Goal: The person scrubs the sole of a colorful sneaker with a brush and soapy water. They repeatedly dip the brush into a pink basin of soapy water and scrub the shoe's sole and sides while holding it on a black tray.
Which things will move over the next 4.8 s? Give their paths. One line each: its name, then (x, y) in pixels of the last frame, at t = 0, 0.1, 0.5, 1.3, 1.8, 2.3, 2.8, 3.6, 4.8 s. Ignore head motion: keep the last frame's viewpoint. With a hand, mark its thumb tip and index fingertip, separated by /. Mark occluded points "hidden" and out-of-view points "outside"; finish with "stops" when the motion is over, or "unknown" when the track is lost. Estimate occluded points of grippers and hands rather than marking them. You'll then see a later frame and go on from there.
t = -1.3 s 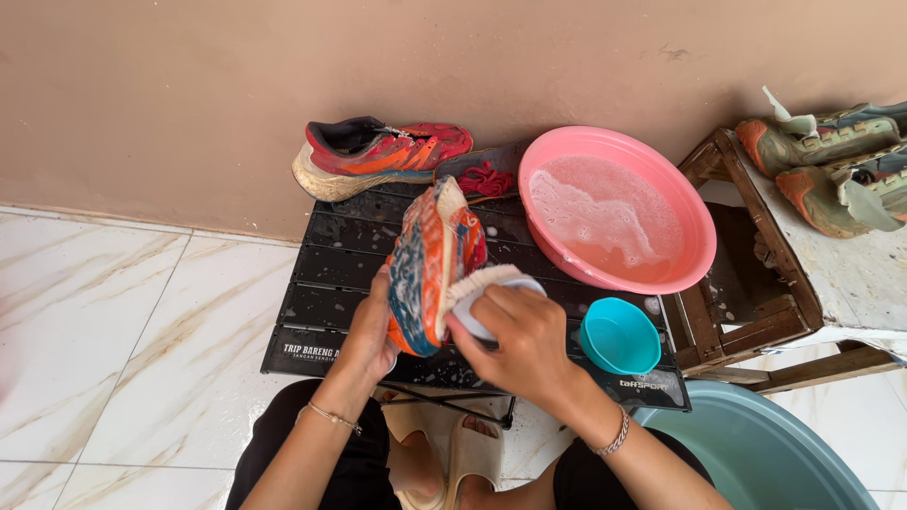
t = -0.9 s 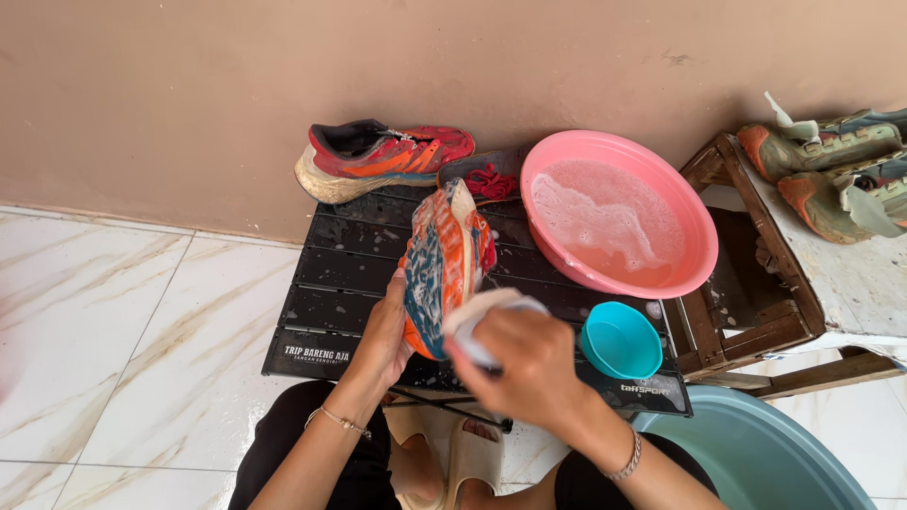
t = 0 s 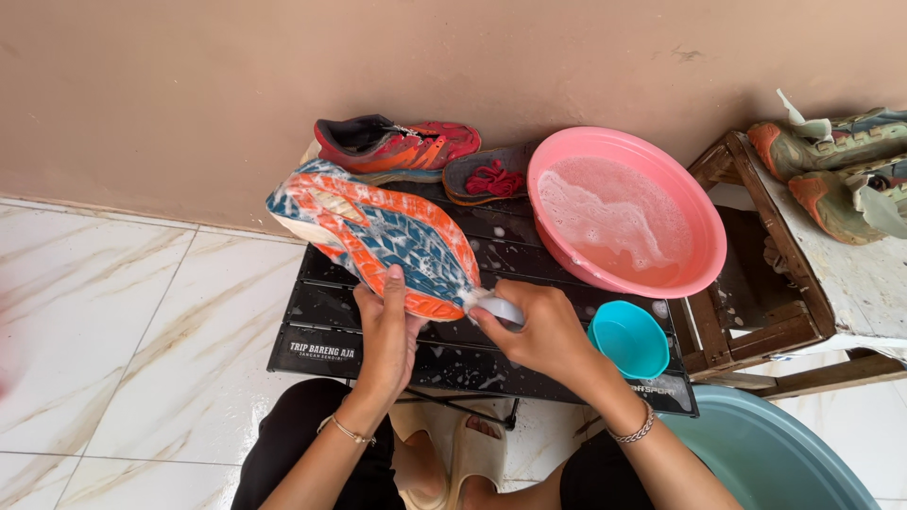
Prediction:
soapy sneaker with orange and blue sole: (377, 239) (376, 240) (366, 242) (373, 246) (365, 242) (383, 236) (479, 278) (468, 337) (461, 300)
gray-white scrub brush: (492, 305) (500, 301) (493, 301) (501, 290) (498, 299) (495, 325) (541, 275) (515, 307) (535, 280)
left hand: (392, 266)/(386, 272) (398, 268)/(391, 274) (410, 275)/(389, 273) (432, 282)/(397, 272) (399, 271)/(376, 260) (429, 289)/(398, 269) (475, 324)/(467, 298) (460, 335)/(458, 320) (429, 305)/(421, 289)
right hand: (480, 311)/(501, 319) (480, 302)/(499, 314) (481, 304)/(503, 316) (477, 290)/(500, 301) (479, 302)/(505, 318) (472, 330)/(496, 337) (516, 280)/(540, 293) (480, 321)/(501, 335) (523, 282)/(533, 278)

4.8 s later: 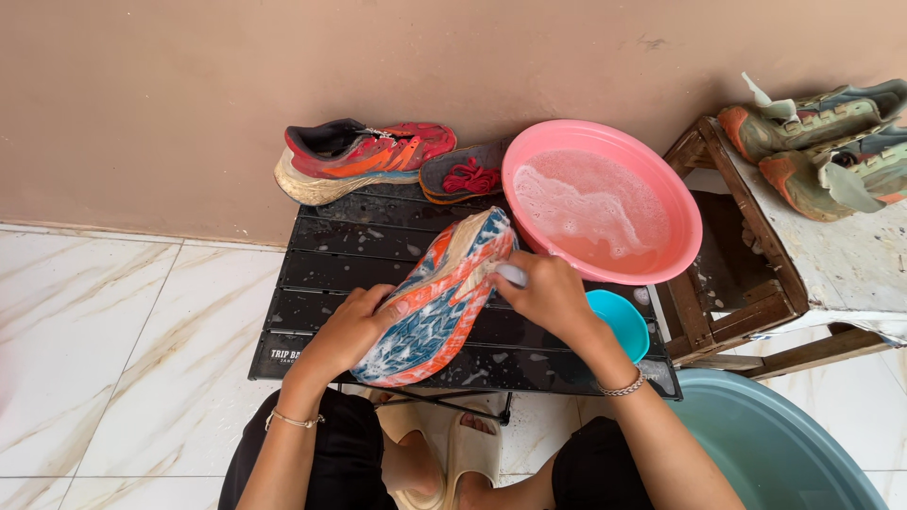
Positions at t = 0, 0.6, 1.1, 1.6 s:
gray-white scrub brush: (509, 273) (580, 237) (491, 270) (498, 283)
left hand: (403, 304)/(398, 289) (482, 328)/(454, 260) (452, 335)/(433, 285) (446, 338)/(443, 274)
right hand: (497, 276)/(507, 272) (568, 243)/(582, 240) (477, 277)/(487, 270) (473, 302)/(485, 296)

